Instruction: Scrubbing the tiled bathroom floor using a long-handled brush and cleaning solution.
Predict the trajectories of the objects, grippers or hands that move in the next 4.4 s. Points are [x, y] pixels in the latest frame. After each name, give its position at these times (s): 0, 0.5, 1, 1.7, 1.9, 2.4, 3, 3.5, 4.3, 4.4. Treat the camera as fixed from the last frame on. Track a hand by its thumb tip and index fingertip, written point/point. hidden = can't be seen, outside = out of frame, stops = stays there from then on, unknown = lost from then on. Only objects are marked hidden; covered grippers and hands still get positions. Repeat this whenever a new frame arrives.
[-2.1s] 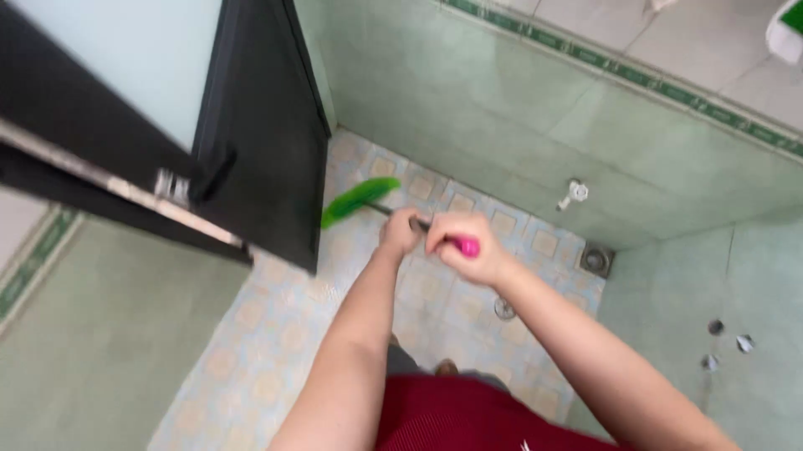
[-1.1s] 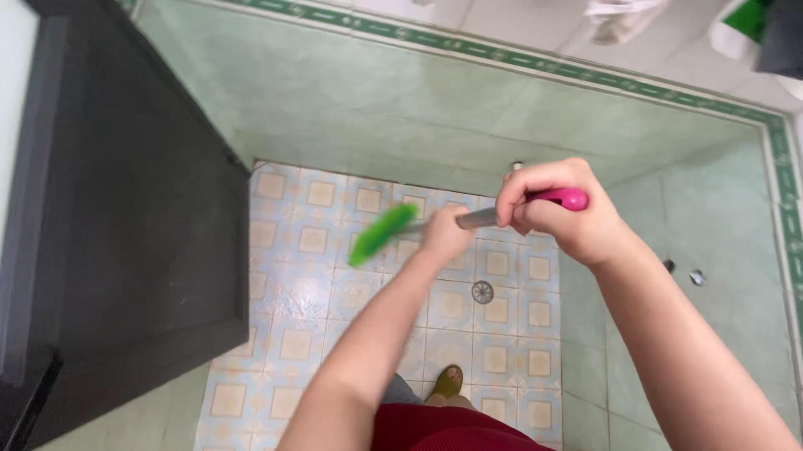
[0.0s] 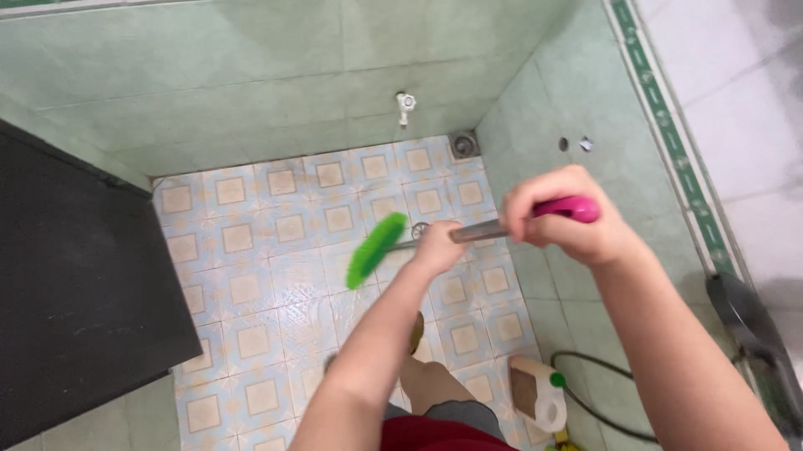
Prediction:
long-handled green scrub brush with pink grip: [452, 236] [343, 323] [416, 360] [578, 294] [564, 305] [528, 275] [461, 279] [362, 273] [320, 203] [338, 193]
left hand: [464, 239]/[463, 238] [360, 307]/[356, 306] [442, 320]/[438, 312] [554, 277]/[534, 279] [543, 295]/[518, 297] [505, 273]/[500, 266] [491, 283]/[488, 273] [388, 280]/[386, 285] [377, 221]/[360, 220] [389, 215]/[376, 217]
right hand: [534, 235]/[524, 236] [428, 388]/[424, 387] outside [707, 321]/[687, 323] [692, 269]/[674, 269] [640, 301]/[627, 302] [520, 304]/[511, 307] [398, 348]/[388, 361] [348, 244]/[338, 249] [349, 239]/[341, 244]

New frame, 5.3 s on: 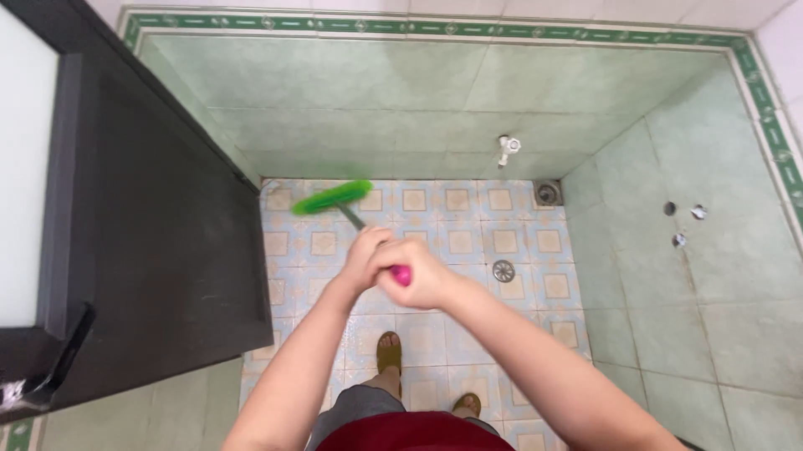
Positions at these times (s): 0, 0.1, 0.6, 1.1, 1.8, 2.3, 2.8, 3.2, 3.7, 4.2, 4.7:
long-handled green scrub brush with pink grip: [361, 227] [397, 221] [496, 235] [360, 264] [533, 259] [366, 315] [291, 264] [220, 242] [182, 237] [185, 233] [190, 236]
left hand: [398, 256]/[389, 251] [436, 259]/[431, 247] [513, 275]/[512, 265] [395, 282]/[391, 283] [549, 299]/[546, 290] [396, 317]/[390, 320] [329, 277]/[324, 280] [272, 255]/[251, 269] [251, 250]/[232, 268] [254, 240]/[257, 251] [261, 247]/[258, 250]
right hand: [383, 274]/[372, 281] [420, 265]/[410, 271] [496, 284]/[488, 281] [409, 325]/[399, 334] [545, 315]/[538, 317] [413, 391]/[406, 398] [298, 330]/[288, 335] [158, 319]/[136, 320] [141, 312]/[112, 323] [163, 294]/[134, 304] [159, 275]/[134, 276]

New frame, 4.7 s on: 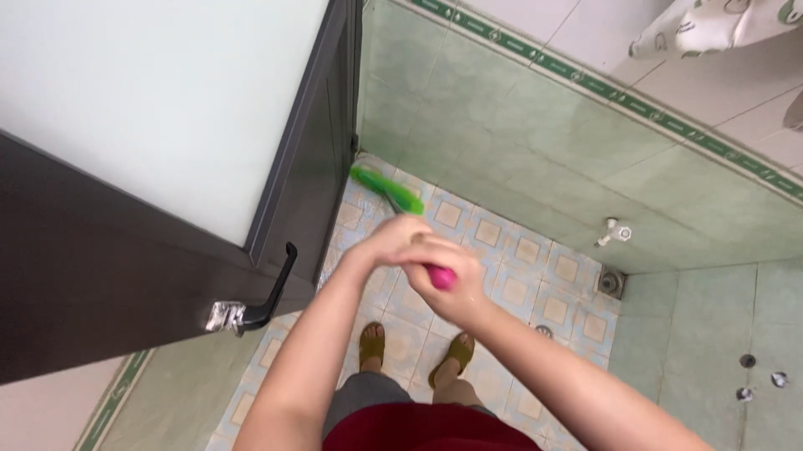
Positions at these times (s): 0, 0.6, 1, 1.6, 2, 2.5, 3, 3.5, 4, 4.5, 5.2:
long-handled green scrub brush with pink grip: [401, 218] [396, 210] [408, 213] [446, 131] [475, 50] [467, 28] [486, 42] [487, 59] [476, 45] [478, 32] [486, 42]
left hand: [427, 245]/[422, 245] [423, 229]/[421, 232] [459, 184]/[450, 188] [445, 140]/[436, 152] [463, 72]/[458, 80] [449, 56]/[449, 57] [474, 66]/[468, 79] [470, 75]/[466, 90] [462, 68]/[455, 67] [462, 60]/[458, 62] [468, 64]/[461, 70]
right hand: [409, 260]/[396, 255] [402, 263]/[393, 265] [468, 219]/[432, 212] [500, 4]/[523, 18] outside outside outside outside outside outside outside

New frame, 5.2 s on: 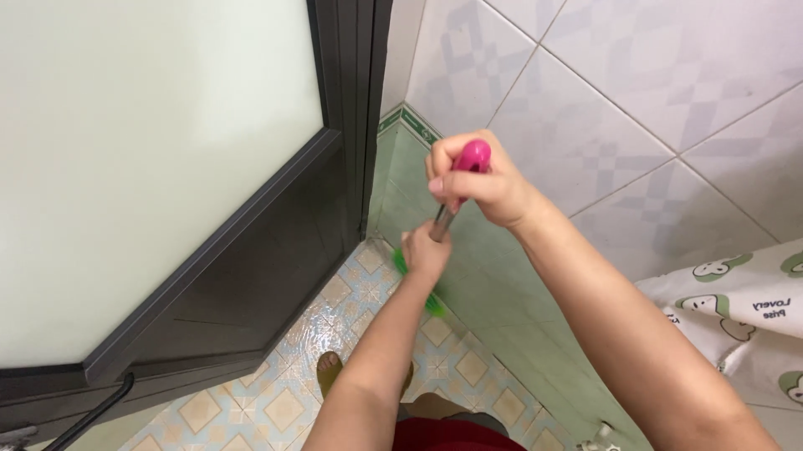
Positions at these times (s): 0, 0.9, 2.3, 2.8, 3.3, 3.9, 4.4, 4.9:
long-handled green scrub brush with pink grip: [438, 233] [389, 286] [394, 308] [396, 267] [396, 271] [311, 413] outside outside
left hand: [445, 229]/[439, 230] [402, 261]/[399, 278] [414, 286]/[412, 293] [422, 247]/[417, 262] [421, 242]/[417, 259] [333, 385]/[332, 370] [431, 398]/[429, 386] [497, 423]/[494, 419]
right hand: [434, 187]/[455, 193] [433, 264]/[459, 264] [479, 255]/[489, 278] [417, 264]/[432, 269] [407, 289]/[426, 289] [360, 390]/[374, 396] outside outside

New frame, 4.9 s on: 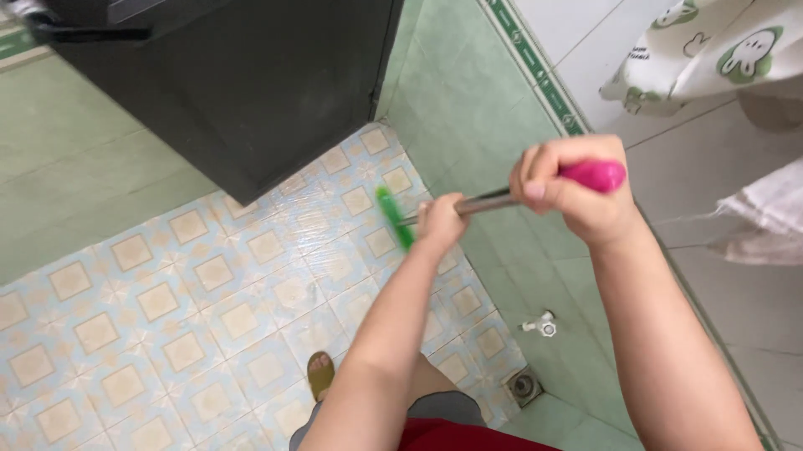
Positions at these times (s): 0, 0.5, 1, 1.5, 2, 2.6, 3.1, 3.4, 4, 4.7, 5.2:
long-handled green scrub brush with pink grip: [462, 208] [201, 354] [286, 329] [130, 435] [169, 411] [421, 192] [401, 151] [417, 142] [431, 122] [424, 148] [378, 151]
left hand: [463, 212]/[461, 213] [235, 314]/[236, 328] [332, 284]/[333, 285] [196, 371]/[201, 373] [205, 370]/[206, 371] [416, 203]/[415, 201] [396, 169]/[391, 170] [413, 162]/[406, 161] [431, 143]/[421, 148] [415, 164]/[408, 165] [370, 171]/[365, 172]
right hand: [526, 192]/[538, 203] [195, 378]/[222, 379] [223, 410]/[237, 422] outside [163, 425]/[179, 431] [522, 173]/[519, 192] [513, 141]/[507, 158] [530, 148]/[519, 167] [534, 137]/[518, 160] [540, 181]/[528, 200] [511, 160]/[501, 177]

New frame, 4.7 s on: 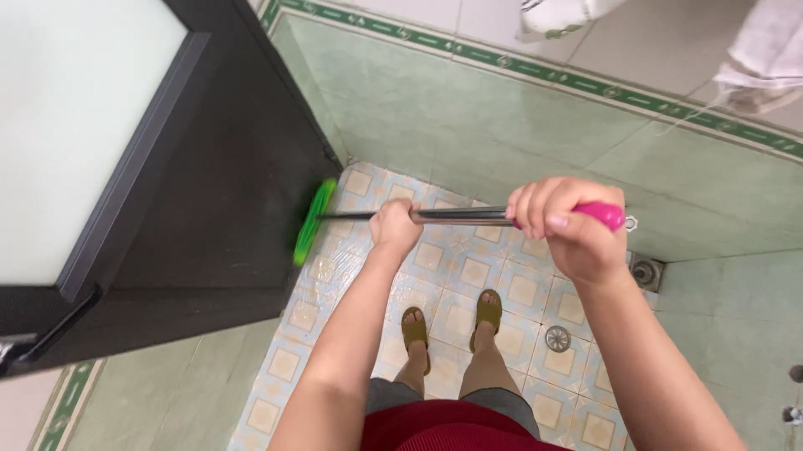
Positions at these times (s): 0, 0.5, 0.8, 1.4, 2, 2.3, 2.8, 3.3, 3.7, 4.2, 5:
long-handled green scrub brush with pink grip: [419, 215] [387, 248] [418, 209] [361, 275] [384, 227] [312, 289] [397, 205] [544, 263] [480, 263] [744, 414] [646, 326]
left hand: [416, 211]/[410, 216] [387, 248]/[384, 251] [410, 210]/[407, 210] [366, 264]/[360, 270] [395, 224]/[389, 225] [328, 279]/[328, 279] [420, 202]/[419, 202] [542, 271]/[548, 268] [478, 264]/[474, 242] [705, 395]/[694, 386] [611, 319]/[613, 319]
right hand: [555, 216]/[556, 232] [511, 208]/[513, 223] [546, 199]/[546, 212] [431, 236]/[436, 245] [471, 186]/[474, 196] [356, 223]/[363, 230] [426, 227]/[433, 234] [726, 304]/[703, 327] [563, 323]/[564, 337] outside outside/[788, 449]

